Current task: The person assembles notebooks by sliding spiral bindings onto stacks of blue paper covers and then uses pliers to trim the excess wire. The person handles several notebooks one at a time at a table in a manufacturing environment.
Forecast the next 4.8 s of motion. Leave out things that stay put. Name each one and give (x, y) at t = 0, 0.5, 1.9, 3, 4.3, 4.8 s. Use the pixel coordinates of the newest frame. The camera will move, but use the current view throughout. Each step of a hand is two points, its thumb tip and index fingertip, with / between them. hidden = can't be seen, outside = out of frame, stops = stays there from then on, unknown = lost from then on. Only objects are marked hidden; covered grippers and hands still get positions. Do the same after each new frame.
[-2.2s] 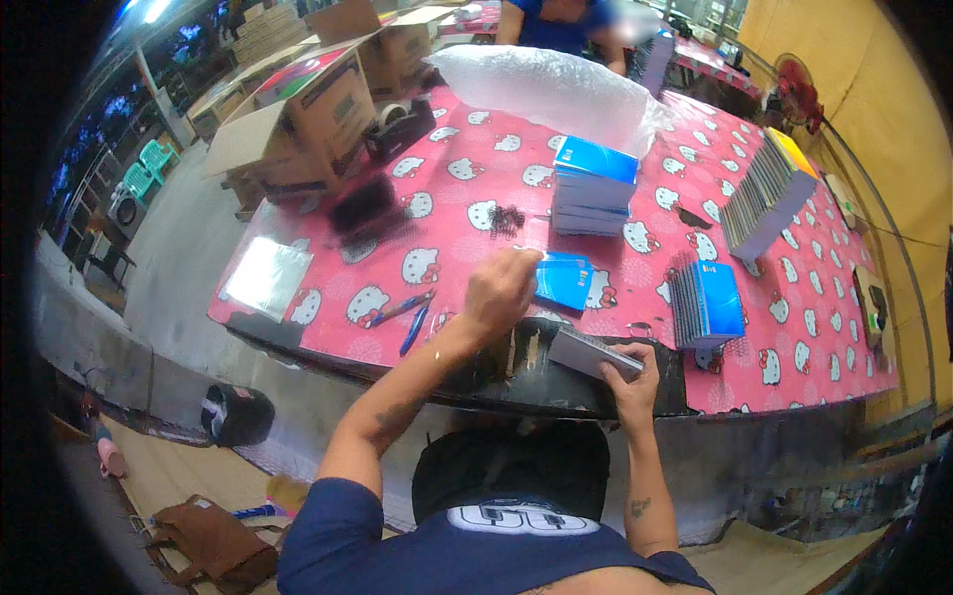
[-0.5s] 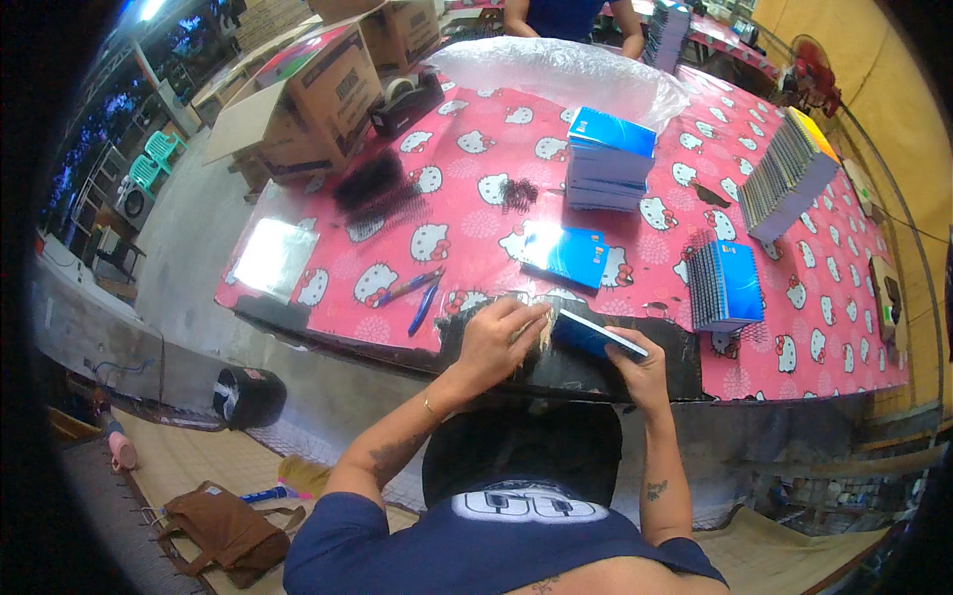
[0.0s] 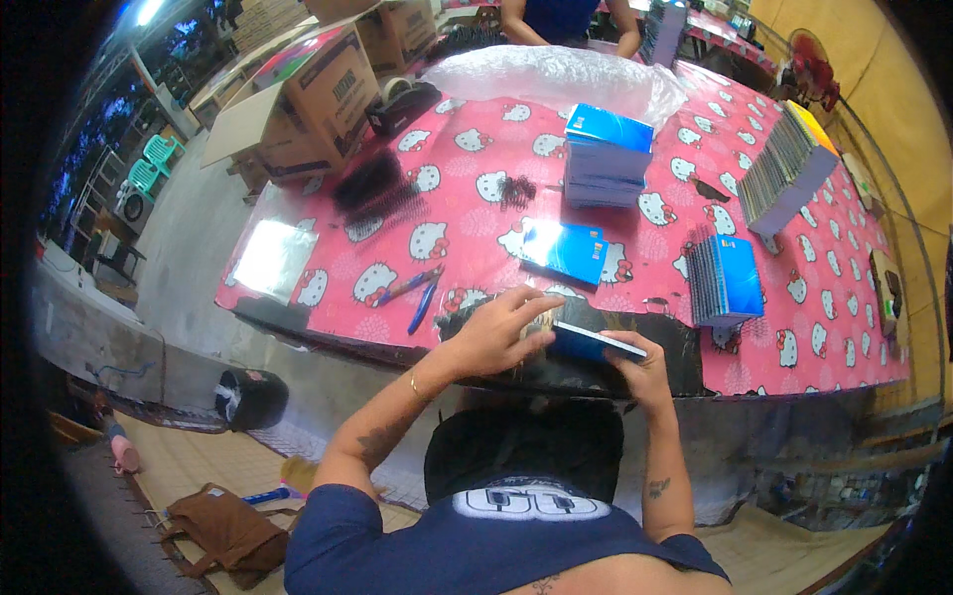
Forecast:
blue notebook: (596, 344) (595, 346) (592, 338) (593, 319) (577, 335) (578, 338)
blue-handled pliers: (417, 295) (417, 295) (417, 295) (417, 295) (505, 336) (538, 360)
black spiral binding coil: (524, 315) (553, 319) (588, 327) (605, 314) (578, 316) (573, 322)
left hand: (547, 325)/(552, 311) (557, 338)/(554, 319) (598, 408)/(596, 347) (613, 389)/(592, 328) (517, 296)/(494, 264) (524, 335)/(545, 345)
right hand: (605, 352)/(602, 336) (601, 353)/(596, 338) (597, 347)/(599, 322) (594, 346)/(603, 317) (594, 332)/(596, 316) (589, 337)/(591, 321)

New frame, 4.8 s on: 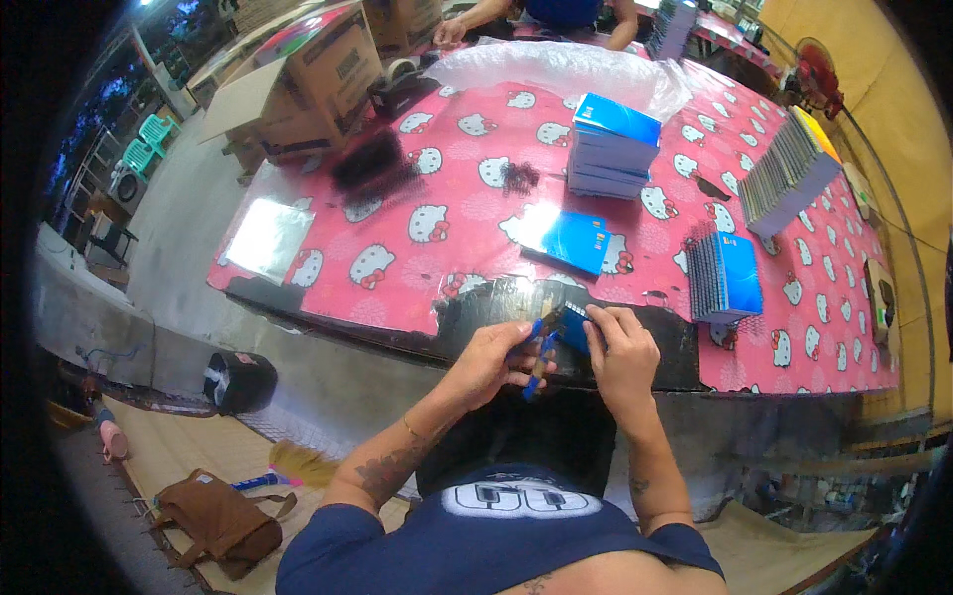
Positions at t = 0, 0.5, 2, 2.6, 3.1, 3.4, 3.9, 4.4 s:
blue notebook: (579, 327) (580, 332) (734, 268) (731, 262) (736, 270) stops
blue notebook: (564, 242) (564, 242) (564, 242) (568, 244) (589, 313) (597, 326) stops
blue-handled pliers: (541, 348) (538, 350) (369, 254) stops
black spiral binding coil: (576, 311) (577, 312) (714, 252) (714, 256) (717, 269) stops
black spiral binding coil: hidden hidden hidden hidden hidden hidden (394, 178) (521, 284)
left hand: (524, 323)/(544, 334) (529, 327)/(547, 338) (731, 293)/(725, 270) (555, 267)/(568, 250) (567, 320)/(581, 288) (415, 194)/(409, 182) (400, 189)/(399, 183) (536, 307)/(541, 290)
right hand: (590, 327)/(592, 311) (589, 329)/(592, 315) (742, 279)/(756, 267) (706, 273)/(741, 245) (599, 319)/(610, 305) (611, 334)/(617, 324) (606, 331)/(605, 313) (605, 331)/(604, 312)

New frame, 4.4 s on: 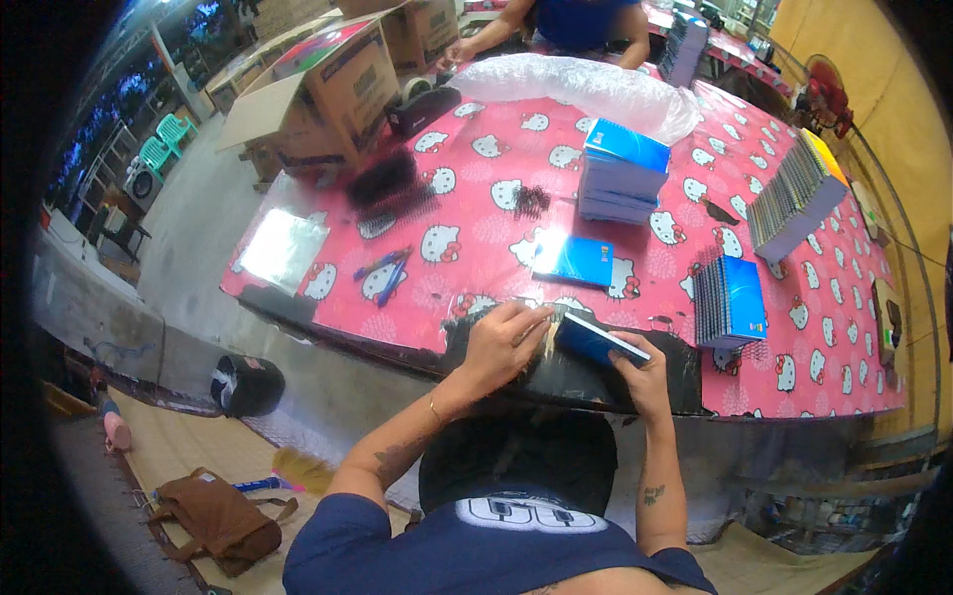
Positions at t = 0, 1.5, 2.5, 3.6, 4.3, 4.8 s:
black spiral binding coil: (529, 308) (548, 288) stops
left hand: (543, 330)/(548, 313) (525, 427)/(525, 404) (488, 482)/(504, 472) (502, 491)/(511, 485) (529, 498)/(533, 486) (512, 492)/(511, 481)
right hand: (610, 354)/(609, 336) (606, 358)/(604, 340) (612, 361)/(613, 340) (569, 510)/(568, 503) (563, 516)/(559, 500) (550, 506)/(546, 490)

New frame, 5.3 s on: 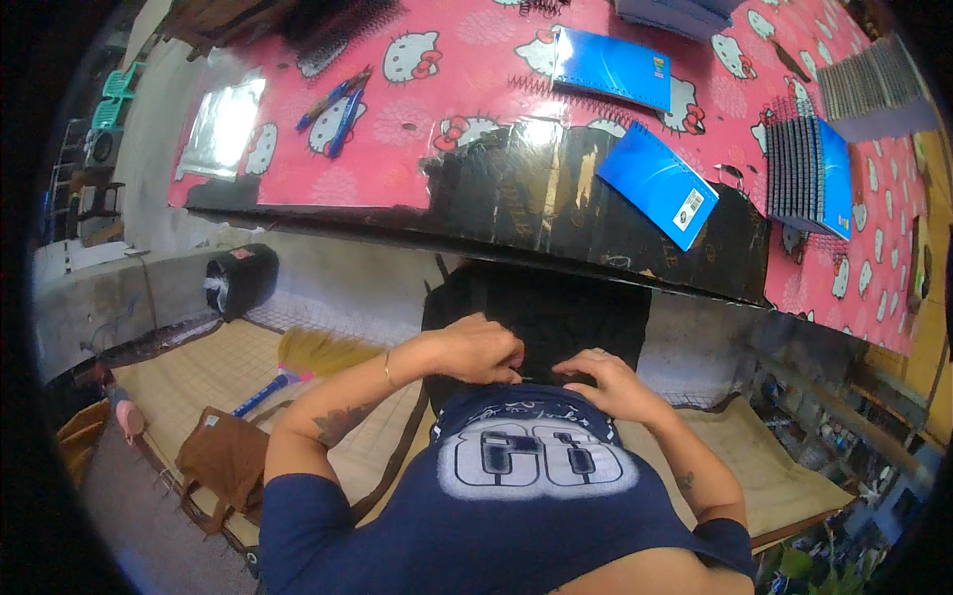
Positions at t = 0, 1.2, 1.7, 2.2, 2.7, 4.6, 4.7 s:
blue notebook: (657, 184) (660, 208) (639, 201) (642, 213) (640, 217) (639, 225) (656, 229)
black spiral binding coil: (573, 100) (624, 126) (561, 143) (556, 144) (580, 171) (636, 212) (649, 217)
left hand: (511, 383)/(509, 363) (619, 191)/(648, 162) (577, 181)/(587, 149) (613, 198)/(621, 125) (585, 204)/(607, 149) (655, 282)/(665, 191) (660, 262)/(669, 169)
right hand: (566, 392)/(559, 370) (661, 239)/(702, 188) (648, 220)/(652, 194) (647, 228)/(643, 205) (650, 232)/(646, 209) (644, 245)/(641, 208) (644, 245)/(640, 208)

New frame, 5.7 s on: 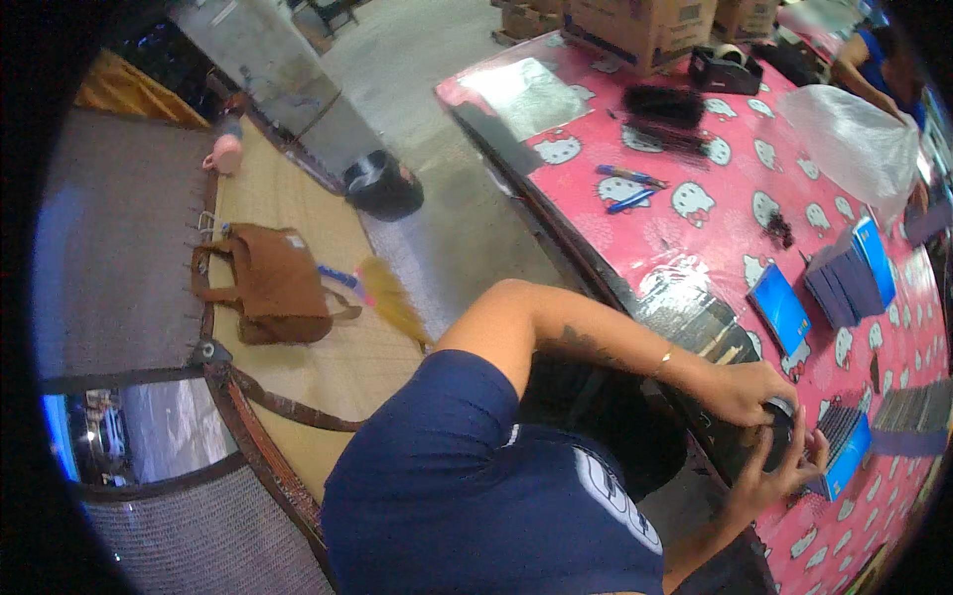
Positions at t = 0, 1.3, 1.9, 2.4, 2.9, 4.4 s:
blue notebook: (779, 431) (755, 388) (751, 389) (849, 452) stops
blue-handled pliers: (634, 187) (721, 389) (684, 249) (670, 234) stops
black spiral binding coil: hidden (759, 374) (752, 380) (839, 437) (843, 443) (843, 443)
left hand: (762, 437)/(794, 409) (729, 360)/(729, 378) (689, 282)/(703, 259) (797, 381)/(830, 355) unknown
right hand: (770, 426)/(802, 408) (760, 393)/(772, 383) (755, 411)/(773, 393) (859, 465)/(868, 465) (825, 439)/(841, 432) (439, 308)/(449, 328)

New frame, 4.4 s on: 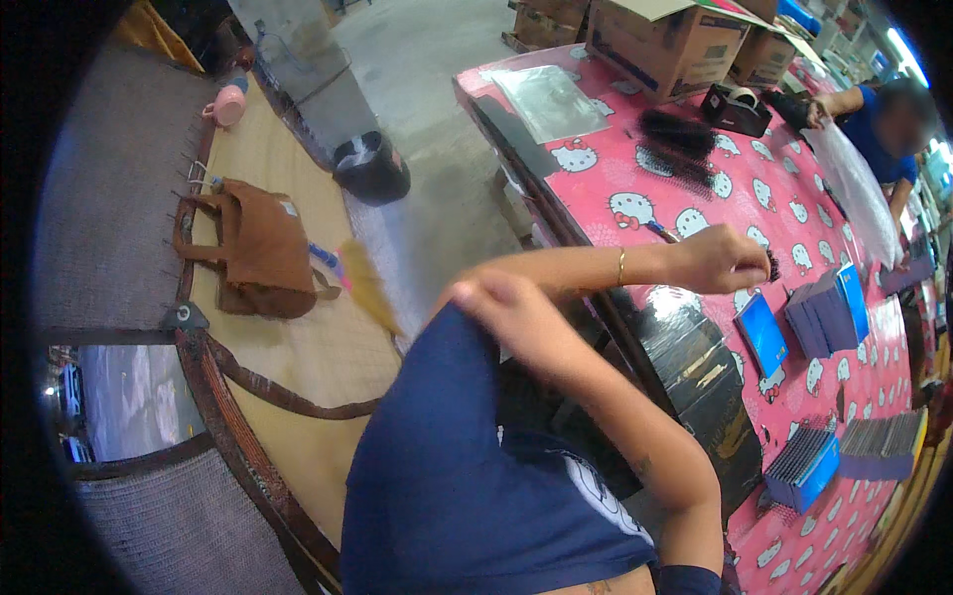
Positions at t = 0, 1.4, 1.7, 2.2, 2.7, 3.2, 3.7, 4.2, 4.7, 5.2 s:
blue notebook: (761, 335) (761, 335) (761, 335) (761, 335) (727, 430) (715, 412) (714, 410) (715, 407) (708, 411) (709, 412)
black spiral binding coil: hidden hidden hidden hidden hidden (693, 170) (724, 324) (720, 343) (718, 352) (722, 363)
left hand: (756, 277)/(756, 274) (575, 167)/(584, 161) (677, 222)/(680, 220) (742, 346)/(752, 337) (733, 393)/(752, 391) (700, 199)/(706, 185) (717, 357)/(735, 332) (714, 362)/(728, 353) (715, 371)/(731, 366) (720, 388)/(731, 376)
right hand: (460, 294)/(462, 317) (483, 443)/(480, 426) (465, 577)/(417, 554) (514, 530)/(498, 506) (745, 424)/(759, 422) (721, 425)/(732, 422) (717, 425)/(730, 409) stops

